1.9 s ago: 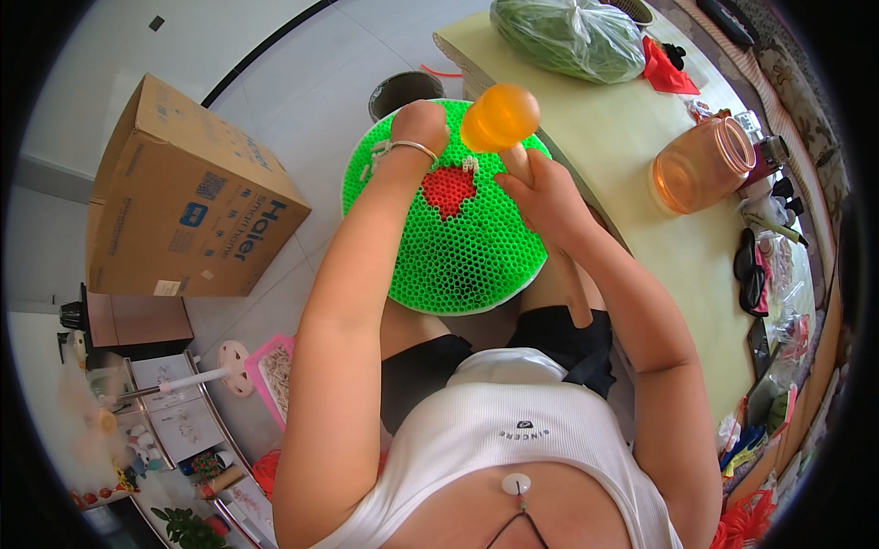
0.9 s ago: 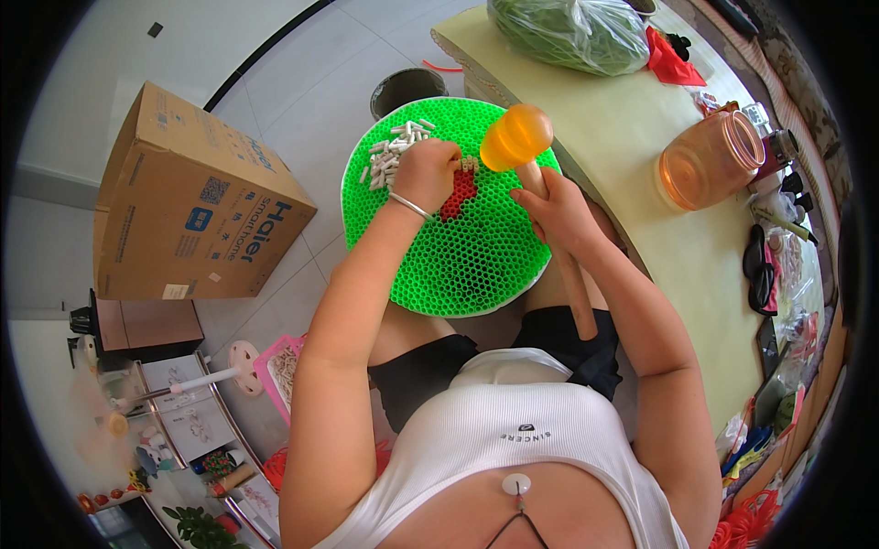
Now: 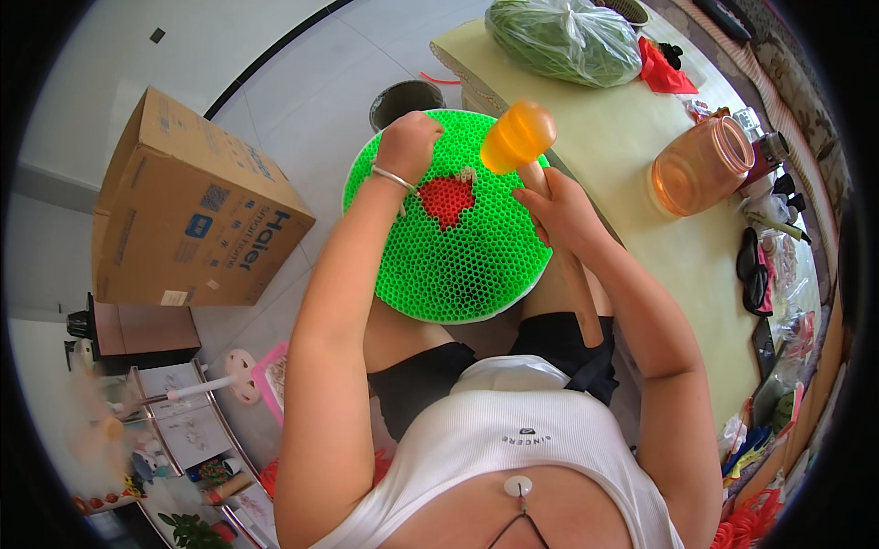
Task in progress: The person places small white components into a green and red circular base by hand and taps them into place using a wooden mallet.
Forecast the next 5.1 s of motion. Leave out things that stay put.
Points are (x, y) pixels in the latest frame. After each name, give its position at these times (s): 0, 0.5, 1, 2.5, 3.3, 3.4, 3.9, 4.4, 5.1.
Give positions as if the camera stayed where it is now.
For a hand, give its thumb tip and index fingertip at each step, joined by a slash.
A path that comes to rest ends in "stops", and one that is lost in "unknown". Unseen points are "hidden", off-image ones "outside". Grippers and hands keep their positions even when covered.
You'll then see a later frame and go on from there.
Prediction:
wooden mallet with amber head: (530, 170) (532, 186) (533, 186) (525, 171) (530, 189) (530, 189) (506, 165) (536, 177) (536, 192)
left hand: (433, 136)/(435, 131) (465, 177)/(460, 169) (465, 176)/(460, 172) (418, 143)/(418, 142) (460, 184)/(459, 184) (461, 185)/(461, 184) (419, 148)/(421, 141) (432, 156)/(429, 154) (468, 182)/(464, 178)
right hand: (515, 192)/(535, 200) (517, 206)/(534, 215) (518, 207)/(533, 214) (508, 197)/(532, 199) (516, 211)/(534, 216) (516, 211)/(535, 216) (492, 196)/(514, 194) (520, 201)/(537, 207) (521, 212)/(536, 220)

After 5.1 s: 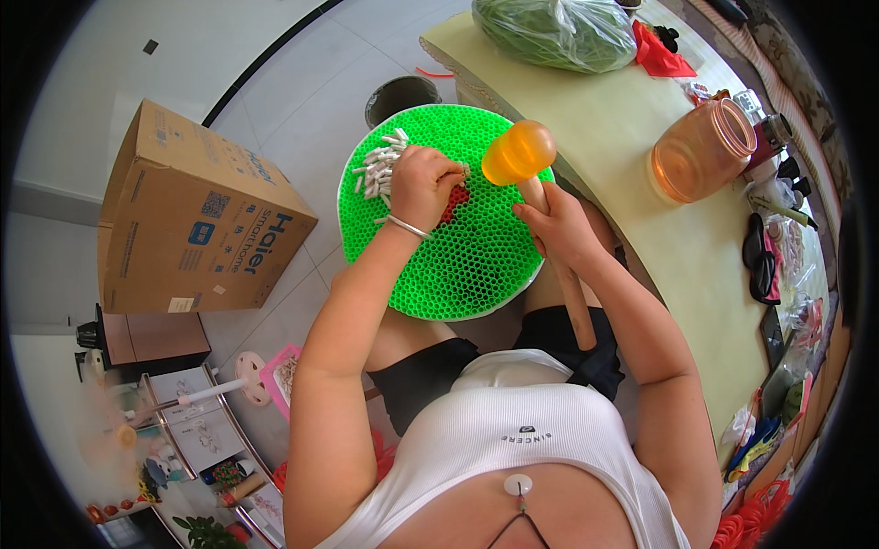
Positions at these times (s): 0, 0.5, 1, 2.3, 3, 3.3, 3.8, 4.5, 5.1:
wooden mallet with amber head: (530, 185) (531, 186) (531, 185) (525, 191) (528, 189) (508, 179) (503, 162) (524, 182) (480, 177)
left hand: (461, 178)/(456, 174) (465, 179)/(460, 180) (459, 177)/(457, 178) (423, 160)/(418, 157) (450, 177)/(451, 176) (431, 166)/(433, 155) (421, 153)/(419, 154) (446, 177)/(440, 177) (445, 182)/(438, 181)
right hand: (515, 206)/(532, 213) (515, 206)/(531, 213) (516, 206)/(529, 212) (511, 211)/(528, 217) (513, 208)/(525, 214) (493, 203)/(513, 204) (488, 193)/(512, 192) (508, 203)/(527, 207) (474, 199)/(498, 190)

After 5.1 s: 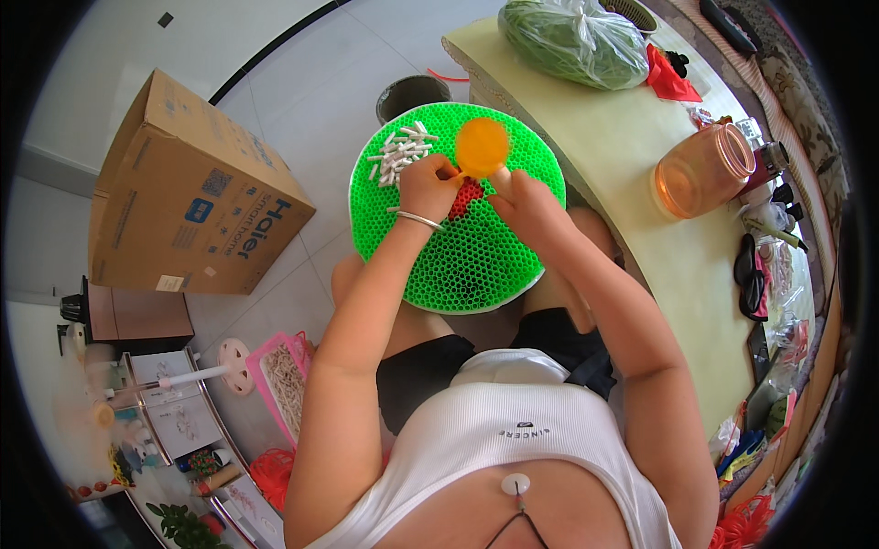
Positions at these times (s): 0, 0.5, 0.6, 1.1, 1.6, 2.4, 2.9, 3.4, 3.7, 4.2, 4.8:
wooden mallet with amber head: (497, 176) (531, 177) (531, 179) (533, 178) (508, 154) (535, 184) (534, 185) (532, 182) (500, 158) (493, 169) (480, 171)
left hand: (460, 178)/(453, 177) (445, 158)/(440, 155) (449, 161)/(444, 157) (455, 169)/(453, 165) (417, 140)/(422, 138) (440, 147)/(437, 145) (446, 165)/(444, 159) (463, 173)/(459, 170) (429, 165)/(427, 159) (427, 167)/(428, 161) (421, 163)/(417, 163)
right hand: (490, 196)/(512, 190) (514, 194)/(528, 200) (516, 194)/(528, 200) (517, 193)/(528, 200) (491, 182)/(514, 181) (518, 201)/(533, 208) (517, 204)/(529, 205) (516, 200)/(527, 204) (485, 186)/(508, 182) (485, 184)/(510, 177) (480, 190)/(496, 181)

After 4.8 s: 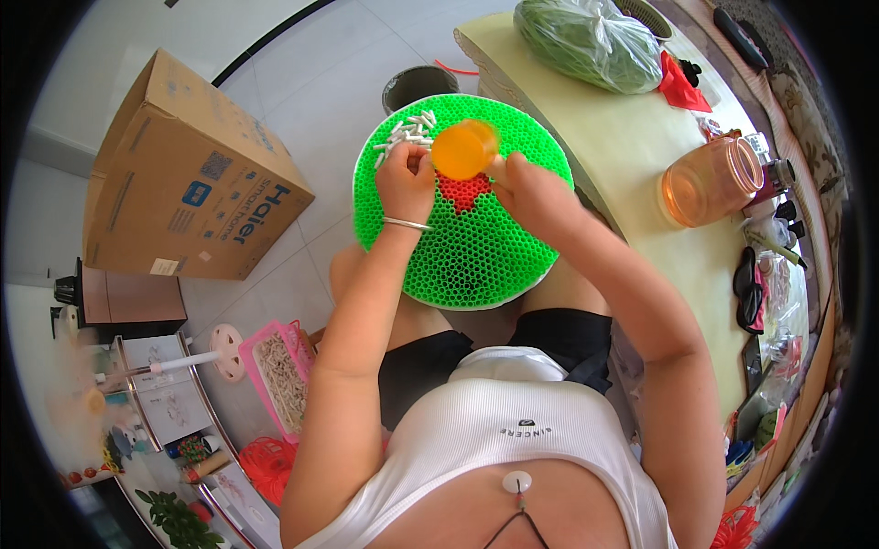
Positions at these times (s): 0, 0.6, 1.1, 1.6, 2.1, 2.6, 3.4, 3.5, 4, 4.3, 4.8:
wooden mallet with amber head: (492, 166) (554, 167) (556, 189) (524, 192) (551, 195) (547, 185) (539, 165) (536, 180) (551, 188) (553, 187) (542, 182)
left hand: (430, 155)/(426, 154) (479, 177)/(475, 170) (488, 181)/(487, 179) (427, 136)/(428, 137) (459, 150)/(457, 147) (477, 173)/(474, 167) (433, 150)/(432, 142) (431, 150)/(432, 146) (461, 163)/(459, 156) stops
right hand: (491, 186)/(508, 178) (533, 185)/(547, 194) (540, 208)/(554, 216) (512, 207)/(534, 204) (533, 213)/(545, 220) unknown

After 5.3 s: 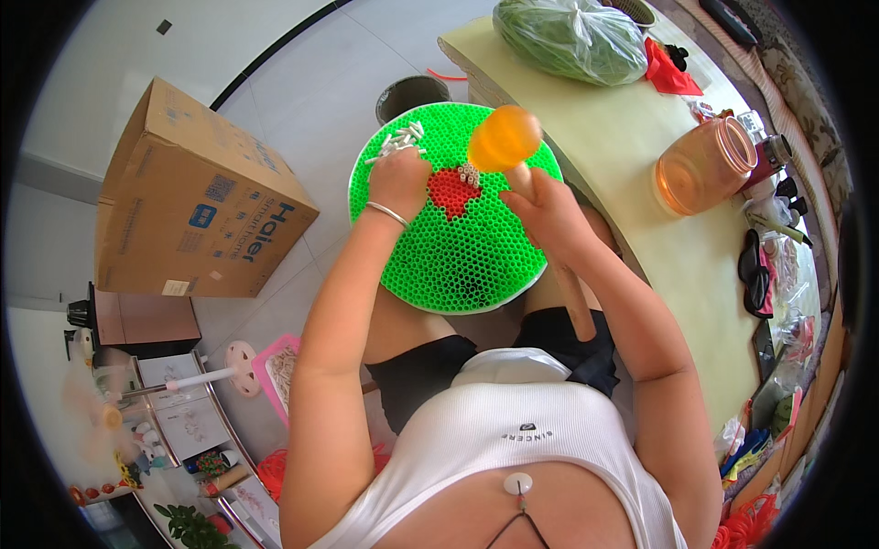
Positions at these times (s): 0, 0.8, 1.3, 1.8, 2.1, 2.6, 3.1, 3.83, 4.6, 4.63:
wooden mallet with amber head: (518, 173) (545, 182) (545, 181) (530, 180) (494, 170) (534, 173) (538, 174) stops
left hand: (417, 175)/(418, 178) (450, 166)/(451, 161) (456, 170)/(457, 169) (459, 171)/(459, 163) (411, 160)/(411, 155) (415, 166)/(414, 164) (417, 168)/(414, 173) (413, 176)/(409, 173) stops
right hand: (504, 198)/(523, 201) (529, 197)/(536, 203) (529, 197)/(537, 203) (514, 198)/(532, 204) (475, 194)/(500, 183) (520, 186)/(537, 194) (524, 190)/(536, 195) (527, 188)/(536, 195) stops

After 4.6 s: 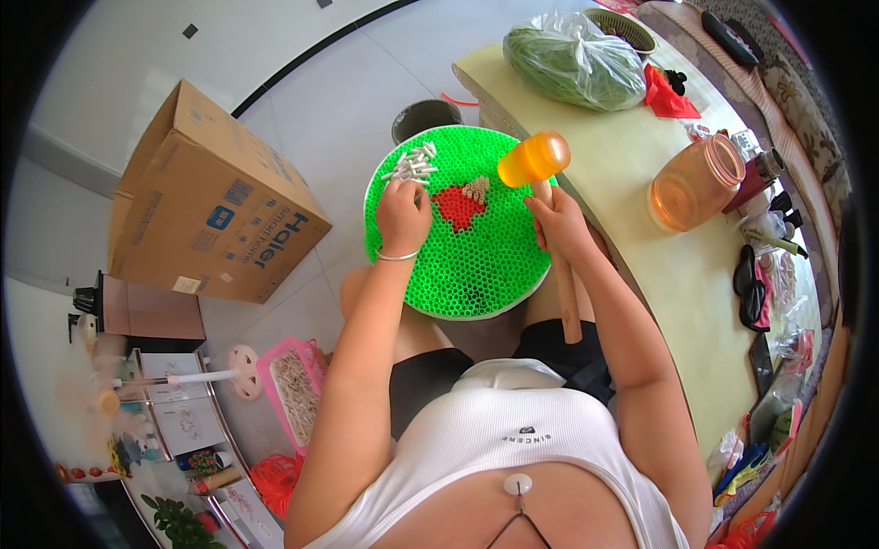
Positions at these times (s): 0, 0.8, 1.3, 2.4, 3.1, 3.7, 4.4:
wooden mallet with amber head: (541, 189) (545, 195) (552, 195) (547, 190) (501, 181) (527, 177) (510, 171)
left hand: (425, 193)/(420, 194) (438, 182)/(436, 176) (464, 179)/(463, 175) (466, 184)/(469, 176) (437, 170)/(434, 172) (458, 174)/(457, 168) (462, 187)/(459, 186)
right hand: (528, 199)/(535, 206) (531, 206)/(540, 212) (536, 207)/(542, 210) (532, 204)/(540, 206) (492, 199)/(513, 189) (512, 196)/(523, 197) (500, 197)/(520, 189)

